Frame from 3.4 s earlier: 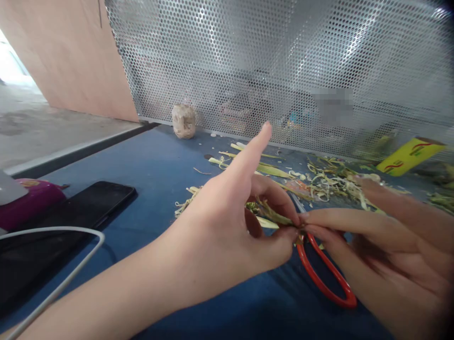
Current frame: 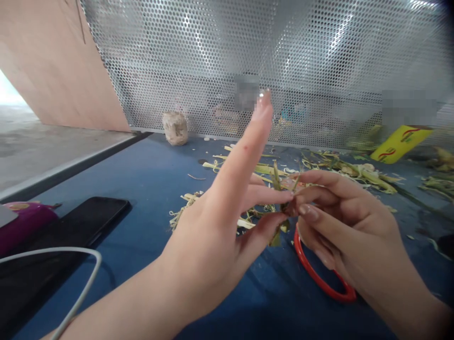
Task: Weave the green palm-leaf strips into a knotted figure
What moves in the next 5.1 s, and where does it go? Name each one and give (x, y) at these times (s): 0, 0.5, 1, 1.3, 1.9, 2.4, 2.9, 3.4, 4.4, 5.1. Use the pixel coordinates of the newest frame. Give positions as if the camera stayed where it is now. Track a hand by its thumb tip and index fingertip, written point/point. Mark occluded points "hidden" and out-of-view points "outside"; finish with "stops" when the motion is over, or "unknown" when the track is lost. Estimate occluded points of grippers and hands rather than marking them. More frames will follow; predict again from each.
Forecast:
green palm-leaf woven figure: (282, 202) (277, 211) (250, 217) (250, 204) (248, 205) (252, 203) (251, 207) (252, 204) (262, 201) (264, 204)
left hand: (273, 213)/(281, 99) (269, 212)/(262, 120) (256, 199)/(234, 145) (252, 189)/(231, 152) (249, 190)/(220, 158) (251, 190)/(227, 161) (256, 198)/(236, 167) (254, 192)/(237, 166) (246, 201)/(250, 145) (257, 204)/(274, 160)
right hand: (300, 208)/(299, 182) (288, 213)/(303, 172) (258, 208)/(258, 194) (251, 199)/(252, 207) (245, 197)/(246, 207) (256, 198)/(255, 207) (260, 198)/(258, 206) (260, 202)/(258, 207) (266, 191)/(266, 204) (263, 196)/(259, 198)

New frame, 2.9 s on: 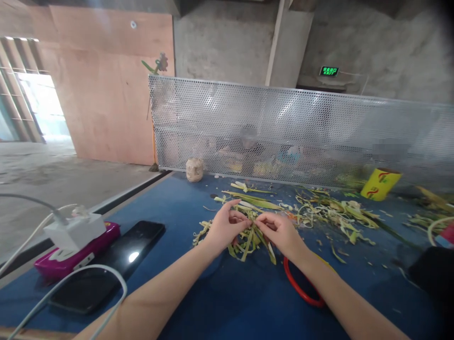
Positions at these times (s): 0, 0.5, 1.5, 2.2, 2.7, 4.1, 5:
green palm-leaf woven figure: (252, 229) (253, 227) (258, 224) (259, 226) (259, 224) (261, 230) (257, 231)
left hand: (254, 222)/(242, 201) (253, 218)/(243, 200) (248, 224)/(249, 189) (254, 224)/(261, 198) (255, 215)/(245, 190) (259, 220)/(252, 195) (256, 222)/(250, 202)
right hand: (257, 222)/(257, 229) (258, 225)/(257, 230) (261, 217)/(262, 228) (259, 221)/(257, 223) (265, 221)/(263, 222) (264, 225)/(264, 225) (258, 224)/(259, 227)

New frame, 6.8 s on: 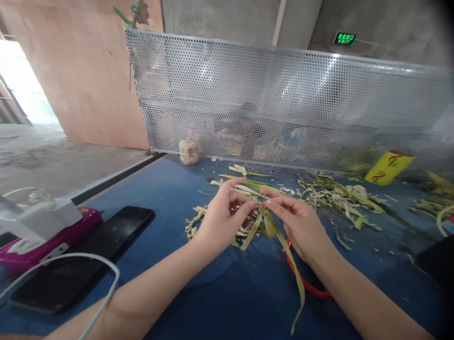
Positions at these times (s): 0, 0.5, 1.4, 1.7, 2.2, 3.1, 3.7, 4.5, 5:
green palm-leaf woven figure: (263, 212) (268, 217) (273, 229) (273, 224) (267, 221) (266, 219) (265, 218) (277, 230) (267, 223)
left hand: (257, 202)/(247, 181) (263, 210)/(246, 174) (273, 229)/(268, 175) (265, 224)/(281, 178) (256, 214)/(287, 201) (252, 219)/(272, 201) (259, 215)/(250, 162) (255, 221)/(276, 212) (259, 233)/(267, 221)
right hand: (266, 204)/(264, 208) (271, 206)/(270, 208) (268, 213)/(272, 222) (271, 207)/(279, 225) (268, 212)/(262, 205) (268, 212)/(262, 205) (269, 211)/(266, 204) unknown

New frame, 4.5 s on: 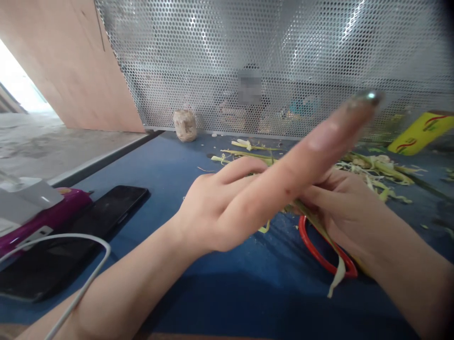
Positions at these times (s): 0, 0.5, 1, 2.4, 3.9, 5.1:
green palm-leaf woven figure: (298, 206) (283, 196) (280, 186) (279, 196) hidden (284, 173)
left hand: (265, 194)/(297, 180) (273, 210)/(282, 195) (271, 177)/(212, 88) (269, 185)/(221, 94) unknown

